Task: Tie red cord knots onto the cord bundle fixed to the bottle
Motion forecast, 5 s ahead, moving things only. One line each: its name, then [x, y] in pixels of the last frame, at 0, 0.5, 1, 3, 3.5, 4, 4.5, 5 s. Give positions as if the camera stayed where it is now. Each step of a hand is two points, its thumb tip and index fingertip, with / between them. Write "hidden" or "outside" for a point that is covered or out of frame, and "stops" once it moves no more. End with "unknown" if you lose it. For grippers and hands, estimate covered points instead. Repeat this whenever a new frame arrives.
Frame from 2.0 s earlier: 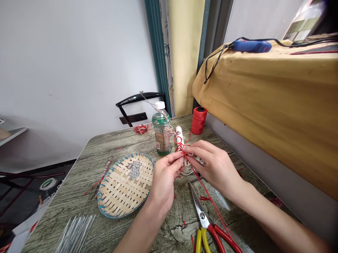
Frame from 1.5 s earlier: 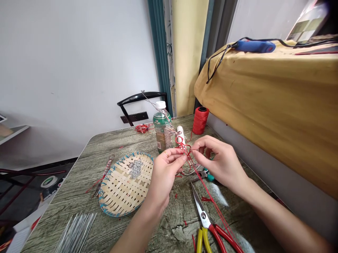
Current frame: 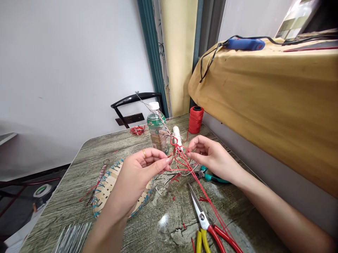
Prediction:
red knotting cord: [178, 153] [184, 148] [180, 158] [192, 153] [183, 159] stops
left hand: [170, 159]/[170, 159] [168, 158]/[167, 159] [168, 159]/[167, 160] [165, 161]/[164, 162] [178, 161]/[178, 161] [181, 159]/[181, 159] [185, 159]/[184, 151] [183, 156]/[183, 157]
right hand: [189, 154]/[190, 151] [220, 146]/[217, 144] [192, 158]/[187, 161] [263, 156]/[249, 159] [186, 158]/[183, 160] [184, 160]/[183, 162] [185, 161]/[184, 160] [187, 157]/[185, 151]

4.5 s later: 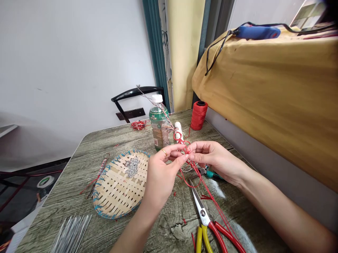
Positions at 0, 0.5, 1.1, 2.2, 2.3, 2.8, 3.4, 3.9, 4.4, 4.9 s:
red knotting cord: [188, 155] [188, 153] [191, 155] [188, 156] [189, 156] [190, 158] [194, 158] [193, 158] [198, 163] [198, 165]
small silver bead: hidden hidden hidden hidden hidden hidden [135, 169] [157, 160] [186, 167] [186, 169]
left hand: [188, 155]/[187, 147] [187, 152]/[187, 153] [187, 154]/[186, 151] [140, 162]/[142, 160] [135, 165]/[136, 163] [135, 169]/[135, 166] [134, 172]/[134, 171] [153, 160]/[154, 156] [188, 169]/[186, 161] [187, 171]/[187, 165]
right hand: [188, 157]/[187, 156] [191, 153]/[188, 147] [199, 160]/[199, 162] [194, 158]/[195, 162] [194, 158]/[195, 162] [195, 159]/[197, 161] [202, 156]/[202, 158] [201, 161]/[203, 161] [204, 177]/[208, 175] [204, 176]/[206, 179]

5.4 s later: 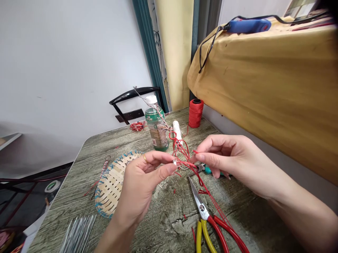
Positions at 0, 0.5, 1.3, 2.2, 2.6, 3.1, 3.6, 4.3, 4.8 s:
red knotting cord: [187, 162] [191, 171] [189, 165] [190, 165] [187, 163] [185, 161] [185, 162] [182, 164] [183, 166]
small silver bead: [175, 163] [173, 185] [182, 169] [185, 171] [186, 171] [186, 168] [186, 166] [187, 160] [186, 161]
left hand: [176, 166]/[173, 160] [172, 188]/[170, 182] [183, 171]/[179, 166] [186, 174]/[182, 168] [186, 174]/[184, 170] [184, 177]/[193, 176] [179, 170]/[187, 163] [173, 163]/[172, 157] [182, 169]/[174, 162]
right hand: [195, 157]/[198, 162] [205, 156]/[203, 157] [200, 173]/[194, 178] [202, 175]/[198, 181] [191, 175]/[186, 181] [185, 169]/[188, 179] [187, 169]/[179, 170] [186, 163]/[181, 161] [188, 165]/[186, 165]

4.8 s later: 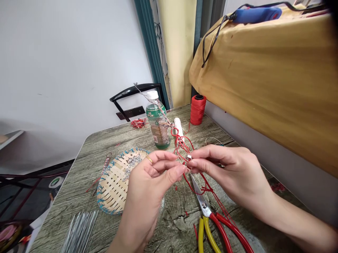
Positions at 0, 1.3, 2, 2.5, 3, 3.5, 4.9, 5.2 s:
red knotting cord: [186, 163] [191, 167] [191, 165] [193, 160] [193, 159] [201, 167] [192, 163] [192, 163]
small silver bead: [189, 157] [189, 174] [191, 177] [195, 166] [193, 166] [203, 164] [193, 163] [192, 164]
left hand: [185, 166]/[177, 158] [187, 173]/[171, 178] [192, 176]/[189, 177] [191, 176]/[199, 168] [189, 169]/[191, 170] [171, 214]/[171, 215] [196, 165]/[194, 162] [193, 165]/[193, 164]
right hand: [191, 162]/[189, 162] [192, 180]/[192, 182] [190, 174]/[193, 180] [195, 159]/[197, 169] [197, 154]/[200, 164] [247, 108]/[247, 117] [201, 169]/[202, 182] [200, 169]/[202, 178]

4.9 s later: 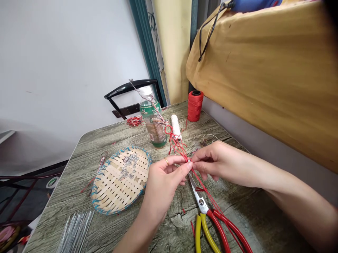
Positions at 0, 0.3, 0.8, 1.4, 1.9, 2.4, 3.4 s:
red knotting cord: [189, 160] [188, 161] [189, 159] [180, 146] [178, 145] [179, 143] [179, 141]
small silver bead: [190, 161] [189, 162] [189, 162] [181, 146] stops
left hand: [192, 162]/[190, 160] [190, 162]/[189, 162] [191, 163]/[189, 165] [165, 148]/[161, 150] [170, 140]/[171, 144] [171, 139]/[170, 148] [181, 151]/[187, 173]
right hand: [197, 166]/[199, 180] [197, 166]/[199, 176] [196, 165]/[197, 174] [200, 137]/[200, 142] [188, 133]/[187, 138] [186, 130]/[187, 138] [180, 144]/[173, 141]

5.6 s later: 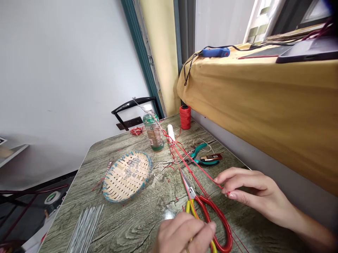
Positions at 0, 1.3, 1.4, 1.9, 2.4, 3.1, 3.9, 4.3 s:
red knotting cord: [189, 162] [175, 149] [175, 149] [175, 149] [174, 148] [174, 150] [177, 149] [176, 142]
right hand: [228, 194]/[225, 197] [176, 148]/[177, 152] [176, 149]/[176, 151] [176, 149]/[176, 153] [176, 147]/[176, 147] [175, 150]/[172, 149] [182, 132]/[183, 136] [188, 112]/[189, 117]

